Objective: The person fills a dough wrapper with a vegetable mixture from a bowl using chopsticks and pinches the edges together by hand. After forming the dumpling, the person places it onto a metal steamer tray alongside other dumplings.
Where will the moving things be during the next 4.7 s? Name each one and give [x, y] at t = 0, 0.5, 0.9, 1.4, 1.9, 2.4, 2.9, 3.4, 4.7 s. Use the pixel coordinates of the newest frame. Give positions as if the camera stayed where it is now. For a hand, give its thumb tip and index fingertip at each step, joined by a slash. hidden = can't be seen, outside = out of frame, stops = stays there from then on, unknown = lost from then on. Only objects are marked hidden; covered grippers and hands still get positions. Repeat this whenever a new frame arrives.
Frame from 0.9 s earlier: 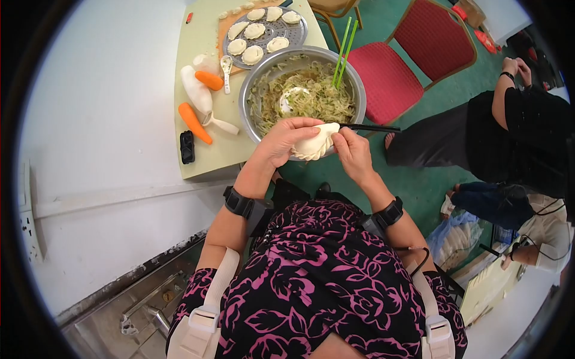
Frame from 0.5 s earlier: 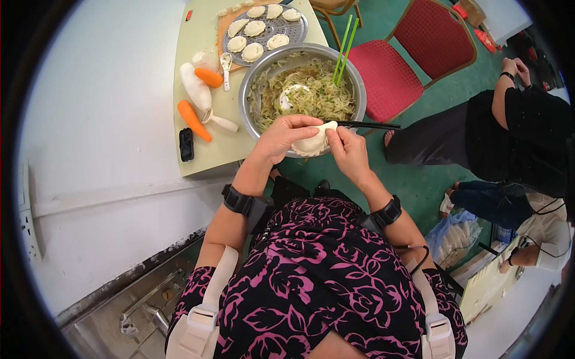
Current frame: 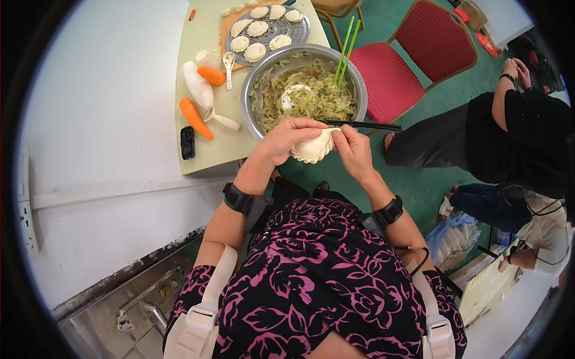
white pleated dumpling: [314, 145] [312, 146] [309, 151] [308, 152] [300, 113] [275, 98] [256, 74] [268, 69] [263, 58]
left hand: [318, 131]/[325, 128] [315, 132]/[323, 130] [316, 135]/[323, 136] [317, 142]/[322, 136] [299, 97]/[306, 96] [270, 78]/[289, 83] [253, 67]/[265, 63] [255, 63]/[269, 63] [260, 56]/[267, 59]
right hand: [333, 131]/[338, 140] [340, 133]/[337, 142] [332, 138]/[335, 143] [329, 143]/[328, 143] [304, 102]/[306, 94] [276, 85]/[276, 88] [271, 50]/[277, 57] [267, 65]/[274, 67] [263, 45]/[268, 51]

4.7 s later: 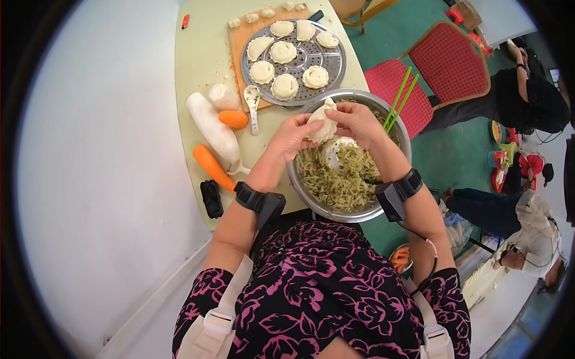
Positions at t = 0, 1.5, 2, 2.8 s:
white pleated dumpling: [323, 122] [330, 58] stops
left hand: [320, 121]/[322, 119] [299, 72]/[305, 76] [301, 74]/[307, 77] [285, 85]/[293, 87]
right hand: [327, 110]/[326, 111] [336, 55]/[340, 53] [328, 71]/[333, 53] [325, 64]/[334, 49]

